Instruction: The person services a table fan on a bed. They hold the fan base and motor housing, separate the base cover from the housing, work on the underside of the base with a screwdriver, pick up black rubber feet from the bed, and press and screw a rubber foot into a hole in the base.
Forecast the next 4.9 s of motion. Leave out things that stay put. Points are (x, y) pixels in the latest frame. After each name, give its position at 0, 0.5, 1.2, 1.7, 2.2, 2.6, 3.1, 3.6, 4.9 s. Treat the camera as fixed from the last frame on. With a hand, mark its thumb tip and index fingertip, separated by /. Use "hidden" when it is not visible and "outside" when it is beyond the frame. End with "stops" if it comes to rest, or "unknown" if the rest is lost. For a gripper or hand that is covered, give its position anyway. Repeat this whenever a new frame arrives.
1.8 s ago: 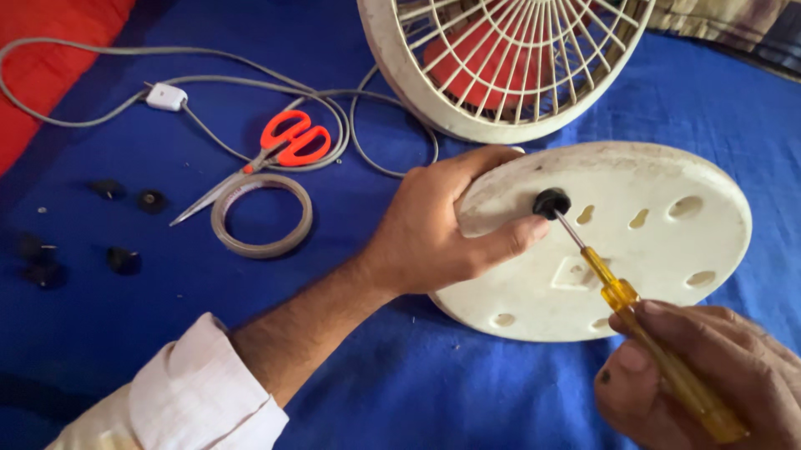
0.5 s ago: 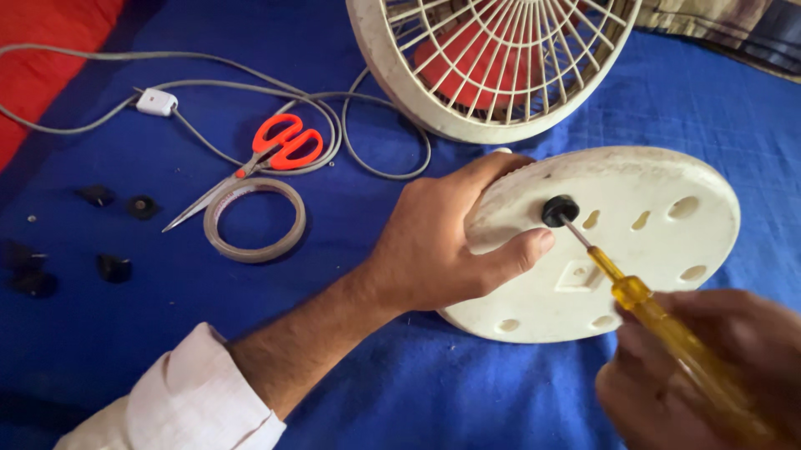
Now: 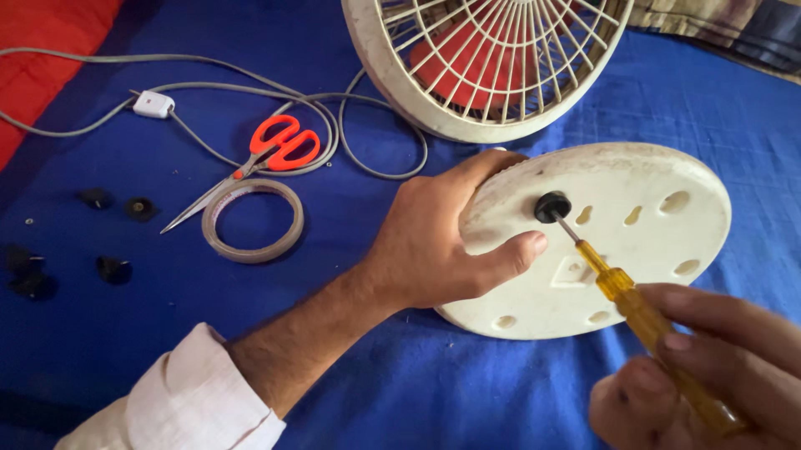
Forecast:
yellow-handled screwdriver: (632, 306) (624, 305) (630, 298) (632, 297) (626, 294) (626, 289) (622, 300) (628, 290) (617, 305)
right hand: (636, 342)/(669, 356) (642, 351)/(678, 344) (650, 347)/(685, 340) (662, 342)/(692, 342) (642, 346)/(683, 337) (668, 342)/(728, 325) (640, 341)/(710, 324) (632, 339)/(707, 323) (614, 353)/(702, 353)

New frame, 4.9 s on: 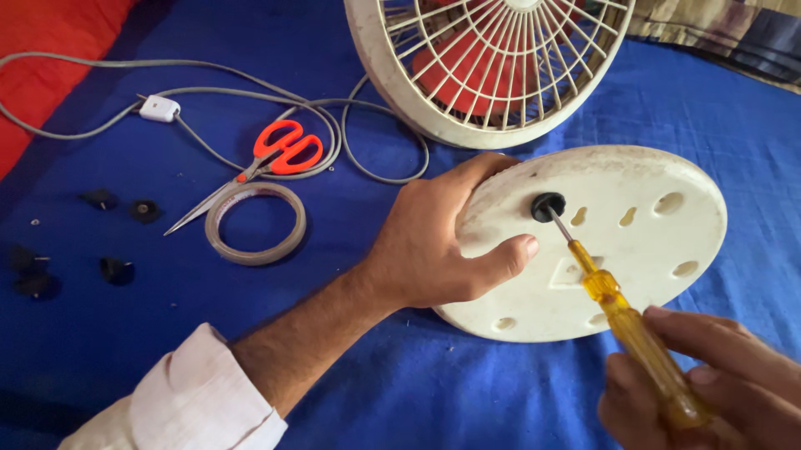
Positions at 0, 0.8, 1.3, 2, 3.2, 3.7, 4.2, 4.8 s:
yellow-handled screwdriver: (617, 310) (625, 301) (610, 309) (639, 290) (639, 299) (629, 296) (640, 300) (627, 272)
right hand: (614, 358)/(702, 359) (650, 349)/(689, 331) (611, 350)/(648, 332) (656, 329)/(709, 306) (645, 347)/(674, 352) (648, 342)/(685, 330) (669, 339)/(741, 330) (669, 320)/(710, 317)

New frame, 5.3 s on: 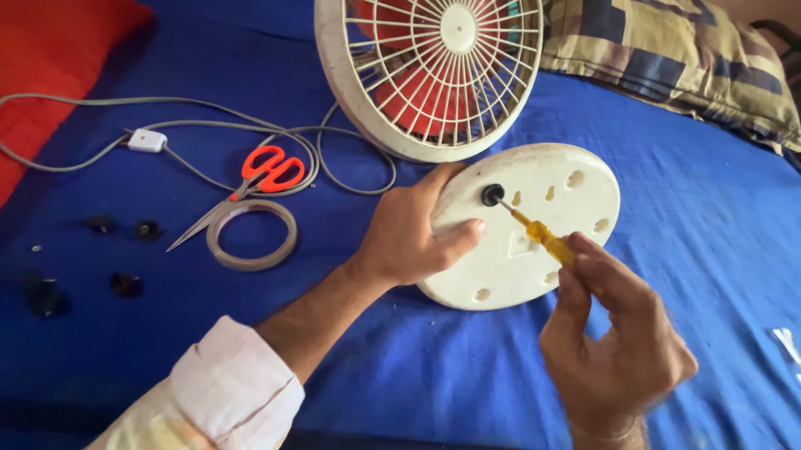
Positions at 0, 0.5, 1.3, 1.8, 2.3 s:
yellow-handled screwdriver: (548, 241) (551, 246) (556, 249) (563, 251) (572, 248)
right hand: (572, 260)/(594, 264) (575, 258)/(588, 263) (582, 272)/(592, 271) (588, 278)/(627, 278) (591, 265)/(617, 290)

